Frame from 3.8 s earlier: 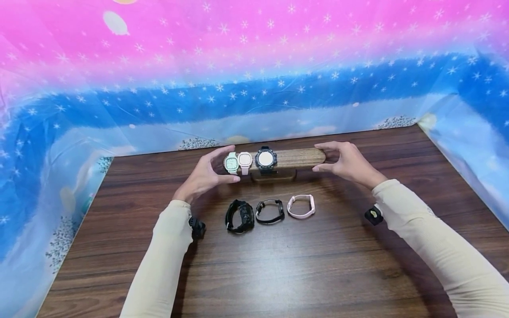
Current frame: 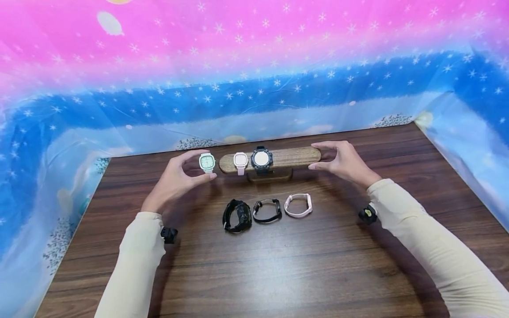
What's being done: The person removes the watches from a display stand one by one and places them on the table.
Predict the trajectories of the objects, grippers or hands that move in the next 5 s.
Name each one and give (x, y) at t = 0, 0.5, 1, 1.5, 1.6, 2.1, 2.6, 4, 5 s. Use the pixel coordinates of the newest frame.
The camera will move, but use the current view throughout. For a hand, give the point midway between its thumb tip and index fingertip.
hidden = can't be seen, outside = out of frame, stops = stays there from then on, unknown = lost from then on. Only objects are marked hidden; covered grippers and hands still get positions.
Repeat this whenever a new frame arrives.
mint green watch: (207, 163) (214, 166) (227, 206) (235, 243) (236, 247) stops
left hand: (211, 164) (215, 170) (225, 206) (233, 239) (234, 242) (238, 247) (240, 247) (224, 163) (240, 164)

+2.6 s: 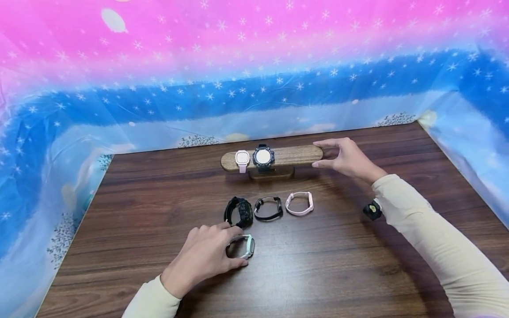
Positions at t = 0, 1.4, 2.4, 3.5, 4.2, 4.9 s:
pink square-faced watch: (243, 160) (243, 160) (242, 159) (242, 160) (237, 159) (224, 160)
left hand: (241, 244) (226, 161) (242, 162) (243, 161) (239, 161) (227, 162)

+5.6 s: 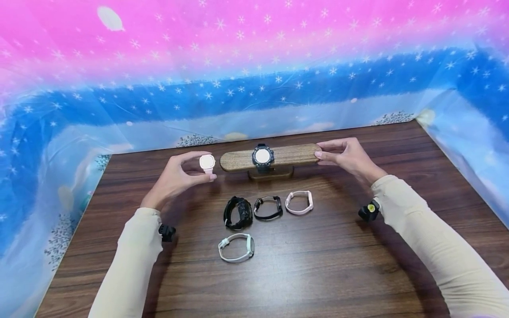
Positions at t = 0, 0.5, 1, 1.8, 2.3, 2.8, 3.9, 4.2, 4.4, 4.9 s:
pink square-faced watch: (207, 163) (208, 168) (238, 189) (276, 219) (283, 231) (283, 236) (282, 233) (273, 234) stops
left hand: (211, 165) (211, 171) (236, 191) (270, 218) (276, 230) (269, 236) (273, 235) (275, 211) (269, 189) (259, 163)

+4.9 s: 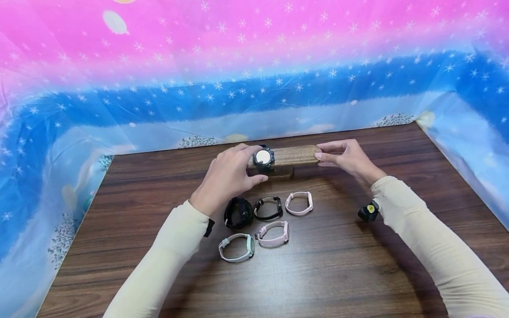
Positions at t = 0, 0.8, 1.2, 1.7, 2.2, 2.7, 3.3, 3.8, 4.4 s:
black round-faced sports watch: (263, 158) (263, 158) (263, 158) (259, 158) (247, 158) (238, 158) (226, 160) (221, 161) (212, 162)
left hand: (260, 163) (261, 158) (262, 159) (258, 160) (249, 160) (240, 161) (229, 162) (224, 162) (215, 163)

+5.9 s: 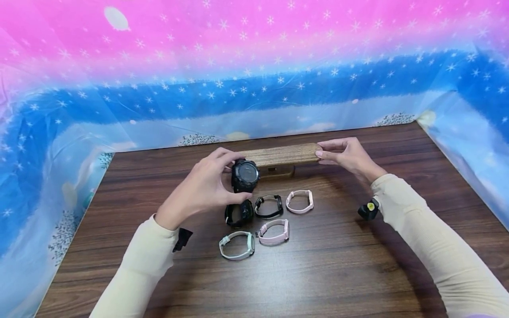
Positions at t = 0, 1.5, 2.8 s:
black round-faced sports watch: (245, 176) (317, 227) (318, 231)
left hand: (243, 176) (307, 225) (310, 232)

